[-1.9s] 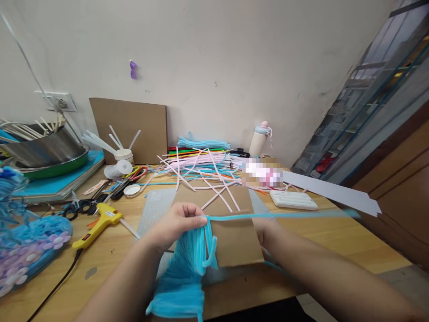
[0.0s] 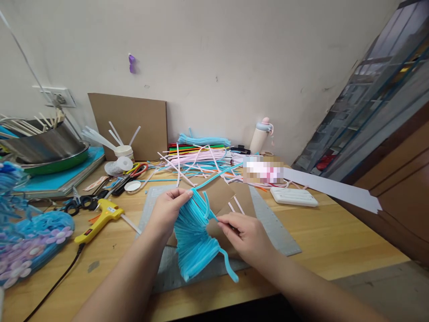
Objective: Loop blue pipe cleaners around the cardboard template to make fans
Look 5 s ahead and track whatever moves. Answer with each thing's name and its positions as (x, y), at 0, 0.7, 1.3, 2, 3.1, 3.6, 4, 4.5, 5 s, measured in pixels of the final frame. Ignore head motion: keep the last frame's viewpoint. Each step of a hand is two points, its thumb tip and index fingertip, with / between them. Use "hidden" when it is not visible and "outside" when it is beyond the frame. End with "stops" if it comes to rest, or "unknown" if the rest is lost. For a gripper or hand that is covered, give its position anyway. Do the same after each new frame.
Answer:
blue pipe cleaner fan: (193, 237) (184, 280) (182, 272) (182, 257) (184, 255) (184, 252) (183, 253) (181, 257) (180, 264)
small cardboard template: (219, 202) (245, 269) (237, 256) (223, 237) (218, 239) (217, 240) stops
blue pipe cleaner: hidden hidden hidden hidden hidden hidden hidden (212, 108) (237, 205)
left hand: (194, 192)/(192, 199) (217, 234)/(212, 235) (216, 230)/(211, 234) (207, 214)/(207, 217) (208, 211)/(205, 216) (207, 213)/(206, 216) (208, 213)/(206, 216) (207, 213)/(205, 217) (205, 213)/(202, 217)
right hand: (223, 225)/(214, 224) (223, 244)/(227, 249) (215, 220)/(222, 222) (209, 204)/(214, 211) (215, 176)/(211, 177) (209, 163)/(204, 159) (205, 154)/(205, 155) (216, 111)/(215, 111) unknown

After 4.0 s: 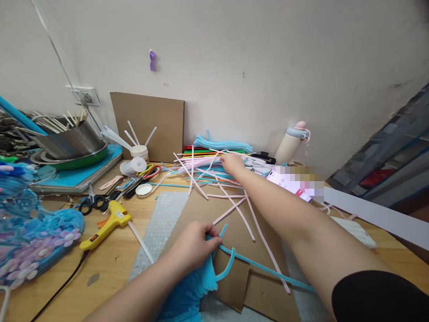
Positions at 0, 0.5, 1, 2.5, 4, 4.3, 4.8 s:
blue pipe cleaner fan: (188, 291) (185, 297) (183, 302) (189, 301) stops
small cardboard template: (231, 281) (230, 283) (227, 278) (232, 272) stops
blue pipe cleaner: hidden (238, 109) (259, 234) (225, 226) stops
left hand: (221, 240)/(219, 243) (220, 240)/(218, 243) (217, 238)/(214, 241) (222, 231)/(221, 232) (217, 232)/(220, 232) stops
right hand: (222, 160)/(222, 162) (242, 113)/(240, 113) unknown

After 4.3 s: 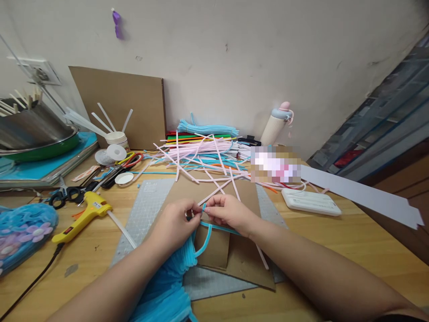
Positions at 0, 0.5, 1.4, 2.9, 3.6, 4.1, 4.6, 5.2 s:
blue pipe cleaner fan: (169, 280) (169, 281) (169, 283) (165, 288) (162, 294) stops
small cardboard template: (214, 248) (214, 249) (215, 254) (213, 261) (213, 266) (213, 273) (215, 268) (215, 279)
blue pipe cleaner: (204, 207) (204, 208) (205, 214) (258, 252) (273, 262) (259, 221) (262, 255) (271, 275)
left hand: (198, 215)/(201, 215) (198, 215)/(200, 216) (200, 218)/(205, 214) (202, 221)/(207, 224) (200, 226)/(204, 229) (200, 230)/(204, 234) (204, 229)/(208, 228) (203, 234)/(203, 241)
right hand: (204, 210)/(207, 211) (203, 211)/(206, 210) (205, 215)/(210, 217) (210, 219)/(212, 224) (212, 225)/(215, 232) (212, 236)/(214, 236) (214, 227)/(215, 232) (215, 240)/(218, 239)

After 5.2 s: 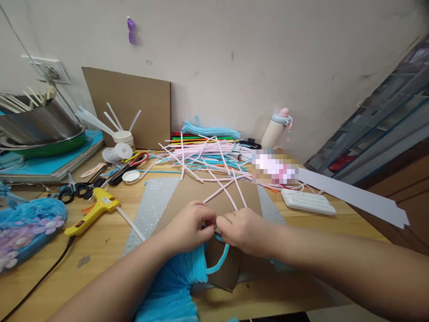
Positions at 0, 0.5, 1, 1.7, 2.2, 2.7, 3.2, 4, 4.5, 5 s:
blue pipe cleaner fan: (176, 282) (175, 282) (175, 284) (175, 286) (175, 286) (174, 289) (173, 281) (181, 254) (185, 250) (189, 241)
small cardboard template: (225, 267) (225, 264) (225, 265) (225, 269) (224, 269) (224, 271) (226, 264) (226, 251) (224, 240) (219, 204)
blue pipe cleaner: (276, 262) (274, 256) (268, 260) (286, 267) (273, 262) (228, 320) (218, 225) (216, 215) (212, 215) (255, 267)
left hand: (212, 227)/(212, 233) (215, 227)/(215, 232) (214, 227)/(215, 232) (213, 229)/(214, 236) (216, 229)/(217, 235) (214, 231)/(213, 237) (214, 237)/(209, 236) (209, 208)/(203, 212) (205, 200)/(199, 206) (198, 190)/(192, 197)
right hand: (223, 232)/(225, 232) (223, 227)/(222, 233) (223, 225)/(224, 234) (225, 234)/(227, 234) (224, 228)/(225, 235) (225, 237)/(229, 238) (227, 224)/(229, 228) (222, 220)/(211, 222) (221, 224)/(216, 225) (214, 219)/(217, 226)

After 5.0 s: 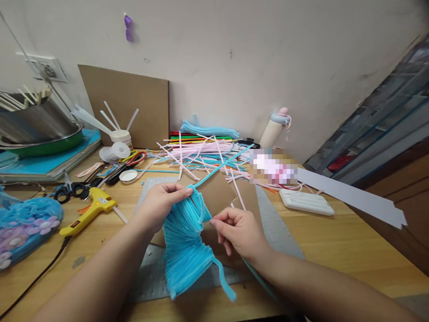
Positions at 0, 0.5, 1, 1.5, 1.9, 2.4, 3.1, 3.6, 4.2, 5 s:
blue pipe cleaner fan: (185, 241) (185, 237) (183, 238) (185, 239) (184, 241) (173, 281) (169, 274) (171, 263) (184, 245) (180, 248)
small cardboard template: (216, 204) (219, 202) (221, 202) (219, 207) (217, 209) (238, 267) (229, 253) (225, 254) (214, 210) (212, 208)
left hand: (195, 190)/(189, 198) (197, 195)/(198, 194) (200, 211)/(205, 199) (201, 198)/(201, 201) (199, 197)/(197, 203) (210, 238)/(210, 240) (210, 231)/(201, 235) (207, 220)/(199, 226) (197, 197)/(194, 203) (202, 203)/(200, 205)
right hand: (211, 219)/(214, 226) (211, 217)/(220, 238) (214, 216)/(221, 227) (212, 218)/(219, 234) (210, 225)/(216, 243) unknown

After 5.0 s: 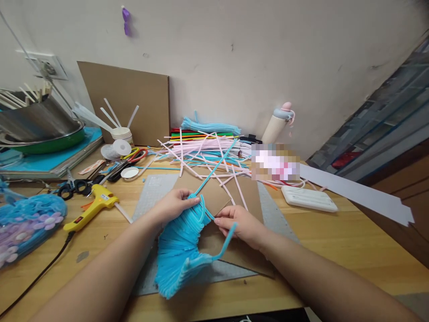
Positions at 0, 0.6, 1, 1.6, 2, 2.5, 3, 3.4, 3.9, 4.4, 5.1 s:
blue pipe cleaner fan: (180, 244) (183, 242) (183, 258) (184, 261) (182, 265) (182, 268) (183, 269) (181, 269) (180, 265) (182, 257) (184, 255)
small cardboard template: (212, 205) (214, 198) (216, 195) (214, 199) (212, 201) (213, 204) (214, 204) (213, 202) (210, 201) (204, 189) (202, 190)
blue pipe cleaner: hidden hidden hidden hidden hidden hidden hidden (191, 155) (282, 120) (213, 196) (210, 204)
left hand: (202, 199)/(200, 201) (201, 197)/(198, 201) (216, 218)/(216, 208) (210, 215)/(206, 216) (208, 215)/(206, 219) (209, 216)/(206, 222) (208, 217)/(206, 223) (208, 217)/(205, 222) (206, 215)/(204, 219) (198, 208)/(204, 205) (197, 206)/(202, 204)
right hand: (214, 221)/(217, 227) (215, 220)/(215, 225) (215, 219)/(215, 224) (212, 217)/(215, 223) (220, 187)/(221, 192) (220, 163)/(215, 166) (205, 163)/(197, 164) (198, 154)/(199, 156) (229, 131)/(227, 135) (222, 200)/(216, 198) (216, 207)/(209, 207)

